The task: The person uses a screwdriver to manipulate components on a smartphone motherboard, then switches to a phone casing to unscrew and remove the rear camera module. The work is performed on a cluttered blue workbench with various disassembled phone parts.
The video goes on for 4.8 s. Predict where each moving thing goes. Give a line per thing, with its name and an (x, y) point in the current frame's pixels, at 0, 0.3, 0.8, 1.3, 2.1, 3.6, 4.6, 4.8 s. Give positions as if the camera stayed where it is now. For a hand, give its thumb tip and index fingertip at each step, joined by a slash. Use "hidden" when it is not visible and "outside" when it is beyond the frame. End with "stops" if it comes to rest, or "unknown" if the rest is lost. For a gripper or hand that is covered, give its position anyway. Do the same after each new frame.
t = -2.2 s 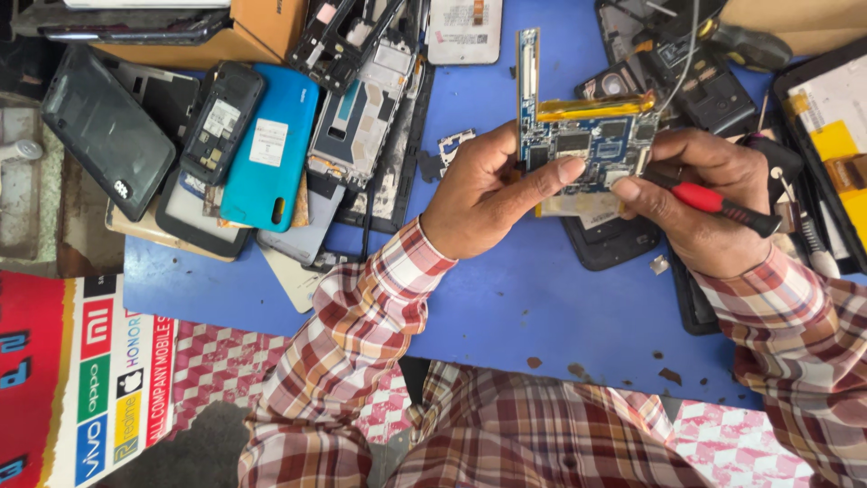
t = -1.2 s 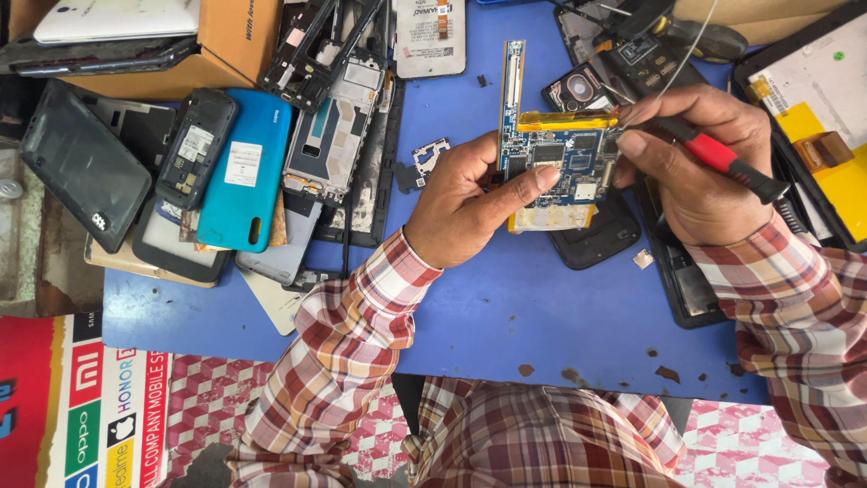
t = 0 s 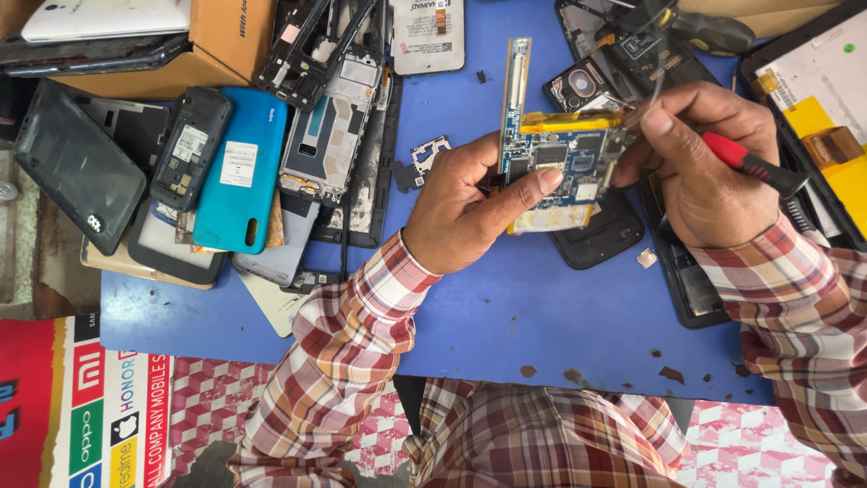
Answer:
blue circuit board with attached yellow-taped battery: (561, 164) (564, 157) (517, 111) (525, 121) (542, 141) (567, 146) (535, 113) (535, 118)
red and black screwdriver: (721, 149) (728, 144) (724, 180) (656, 213) (638, 233) (691, 201) (717, 219) (712, 219)
left hand: (552, 180)/(559, 157) (555, 174)/(561, 142) (511, 131)/(513, 105) (518, 142)/(520, 111) (533, 153)/(529, 153) (564, 180)/(551, 157) (509, 136)/(519, 107) (509, 143)/(522, 104)
right hand: (653, 121)/(643, 130) (655, 118)/(645, 114) (649, 142)/(664, 119) (591, 178)/(610, 160) (635, 181)/(643, 193) (612, 141)/(635, 133) (659, 173)/(673, 136) (639, 173)/(655, 142)

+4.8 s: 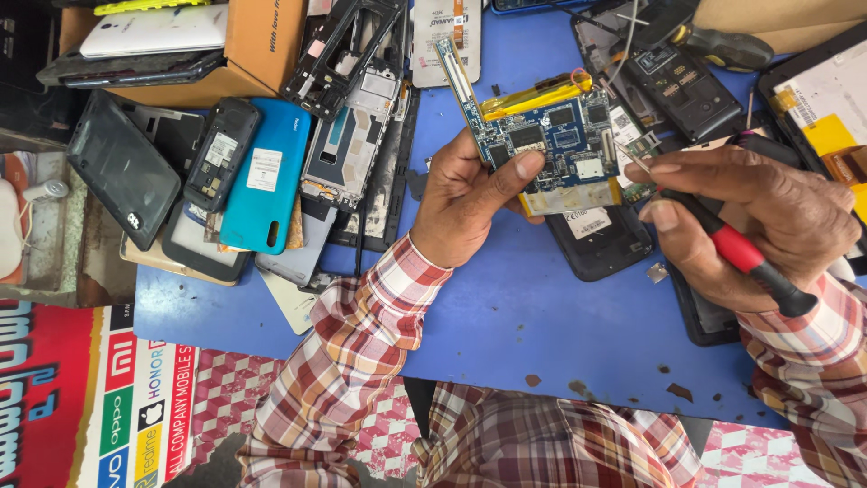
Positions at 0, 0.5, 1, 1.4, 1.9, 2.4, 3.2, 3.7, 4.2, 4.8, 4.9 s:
blue circuit board with attached yellow-taped battery: (555, 140) (538, 131) (569, 147) (626, 180) (602, 170) (538, 105) (571, 115) (572, 117) (572, 111) (543, 110) (546, 111)
red and black screwdriver: (732, 244) (691, 237) (726, 193) (774, 165) (753, 157) (714, 250) (703, 247) (687, 248) (729, 227) (679, 258) (693, 258)
left hand: (529, 163)/(543, 126) (521, 151)/(530, 129) (551, 171)/(560, 140) (523, 181)/(548, 126) (563, 188)/(579, 178) (508, 142)/(523, 120) (539, 160)/(549, 158) (540, 162)/(556, 154) (537, 161)/(547, 148) (517, 141)/(531, 134) (522, 142)/(535, 137)
right hand: (658, 196)/(674, 167) (629, 196)/(645, 171) (647, 166)/(683, 133) (683, 174)/(692, 142) (667, 151)/(674, 137) (639, 204)/(628, 177) (641, 209)/(638, 167) (623, 204)/(634, 180) (657, 189)/(664, 168) (614, 224)/(622, 199) (631, 221)/(638, 183)

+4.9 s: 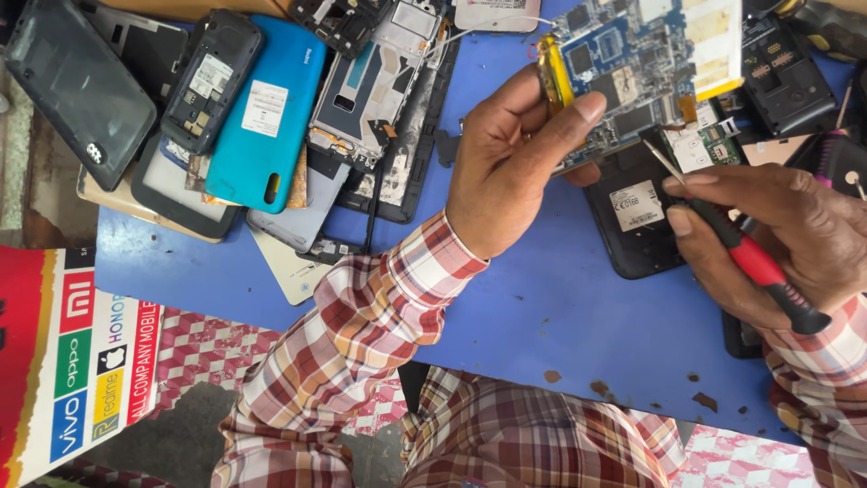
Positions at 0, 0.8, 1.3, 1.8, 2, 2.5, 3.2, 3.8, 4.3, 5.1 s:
blue circuit board with attached yellow-taped battery: (627, 66) (648, 72) (659, 78) (672, 94) (676, 97) (674, 93) (662, 86) (667, 111) (670, 114) (697, 93)
red and black screwdriver: (752, 259) (749, 261) (746, 255) (748, 260) (756, 262) (755, 257) (865, 214) (805, 189) (799, 189) (816, 185)
left hand: (590, 103)/(603, 99) (596, 122)/(611, 104) (623, 149)/(619, 132) (628, 163)/(608, 158) (628, 164)/(607, 163) (629, 162)/(615, 155) (620, 155)/(619, 126) (624, 166)/(629, 139) (620, 168)/(610, 157) (605, 152)/(611, 60)
right hand: (682, 209)/(704, 167) (688, 213)/(713, 172) (685, 204)/(712, 176) (686, 213)/(709, 181) (687, 210)/(705, 178) (685, 209)/(677, 192) (792, 151)/(810, 135) (724, 159)/(718, 143) (725, 165)/(716, 147) (747, 148)/(731, 120)

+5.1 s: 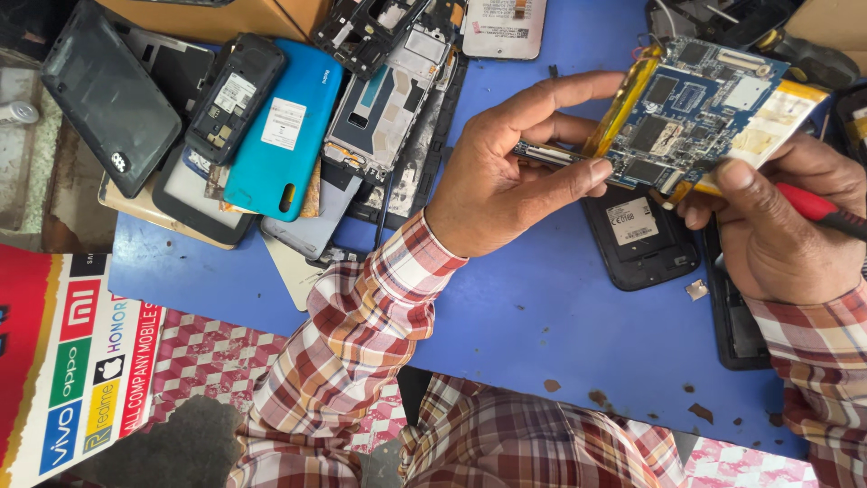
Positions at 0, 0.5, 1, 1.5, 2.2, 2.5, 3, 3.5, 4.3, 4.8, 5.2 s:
blue circuit board with attached yellow-taped battery: (688, 117) (686, 115) (695, 134) (679, 143) (678, 151) (678, 155) (660, 162) (658, 165) (672, 208) stops
red and black screwdriver: (801, 202) (796, 204) (804, 209) (784, 215) (784, 217) (792, 217) (789, 211) (835, 196) (802, 221) stops
left hand: (605, 169)/(609, 85) (604, 167)/(608, 84) (608, 185)/(614, 93) (604, 166)/(611, 140) (606, 173)/(610, 146) (611, 185)/(620, 161) (617, 179)/(624, 162) (617, 180)/(596, 184) (636, 226)/(635, 198) stops
right hand: (736, 168)/(721, 142) (727, 174)/(715, 152) (720, 185)/(717, 156) (700, 196)/(702, 173) (693, 199)/(695, 183) (702, 204)/(700, 169) (705, 193)/(707, 171) (763, 159)/(787, 139) (715, 200)/(719, 174) (721, 198)/(724, 179) (716, 200)/(723, 182)

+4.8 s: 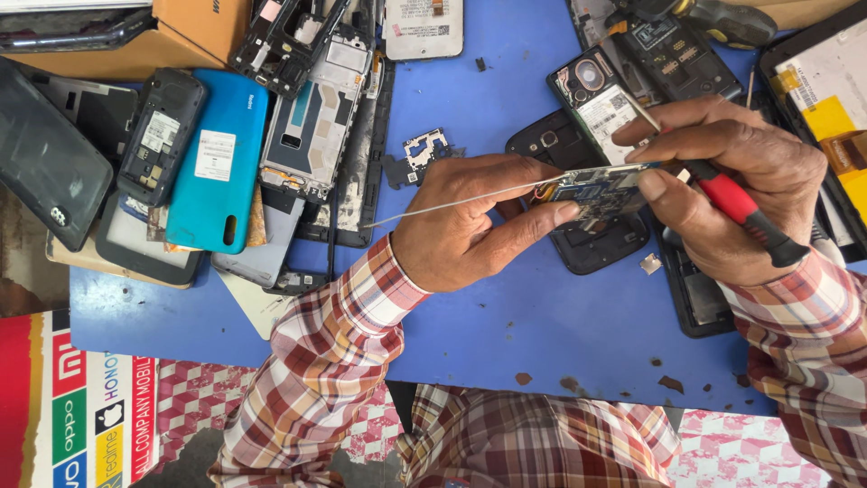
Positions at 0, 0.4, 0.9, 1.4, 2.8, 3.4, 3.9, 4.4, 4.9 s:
blue circuit board with attached yellow-taped battery: (603, 194) (605, 196) (606, 204) (592, 182) (602, 191) (602, 192) (602, 192) (567, 125) (563, 119)
red and black screwdriver: (725, 195) (725, 195) (731, 208) (735, 174) (727, 185) (727, 187) (725, 188) (756, 145) (653, 193)
left hand: (568, 217)/(569, 187) (570, 220)/(570, 187) (577, 230)/(576, 196) (565, 198)/(563, 184) (573, 211)/(578, 180) (572, 215)/(574, 190) (572, 212)/(578, 186) (534, 150)/(538, 154) (527, 140)/(538, 140)
right hand: (646, 176)/(647, 156) (643, 178)/(646, 159) (642, 182)/(651, 169) (662, 146)/(658, 135) (653, 169)/(662, 150) (649, 167)/(660, 150) (650, 165)/(661, 149) (696, 114)/(700, 89) (590, 202)/(582, 176)

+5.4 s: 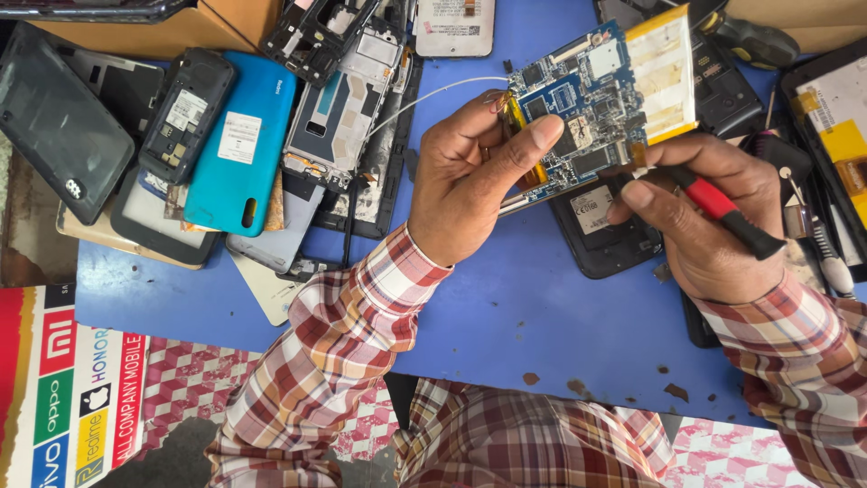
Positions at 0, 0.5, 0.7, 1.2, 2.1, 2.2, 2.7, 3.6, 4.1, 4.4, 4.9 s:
blue circuit board with attached yellow-taped battery: (588, 108) (591, 107) (590, 106) (593, 113) (563, 91) (585, 112) (614, 137) (621, 144) (564, 89) (576, 109) (592, 135)
red and black screwdriver: (706, 197) (705, 190) (702, 204) (714, 199) (724, 175) (736, 171) (723, 190) (720, 192) (739, 168) (766, 160) (722, 176)
left hand: (548, 134)/(558, 129) (548, 135)/(558, 125) (548, 133)/(559, 123) (553, 136)/(552, 153) (531, 113)/(539, 116) (547, 127)/(551, 138) (573, 159)/(576, 155) (579, 168)/(575, 149) (535, 114)/(536, 121) (542, 126)/(539, 138) (557, 145)/(556, 141)
right hand: (637, 189)/(637, 166) (633, 189)/(638, 163) (635, 194)/(636, 174) (656, 183)/(639, 184) (655, 169)/(651, 136) (653, 178)/(681, 103) (638, 192)/(651, 154) (640, 192)/(649, 160) (671, 145)/(670, 142) (703, 119)/(699, 123) (650, 158)/(643, 138)

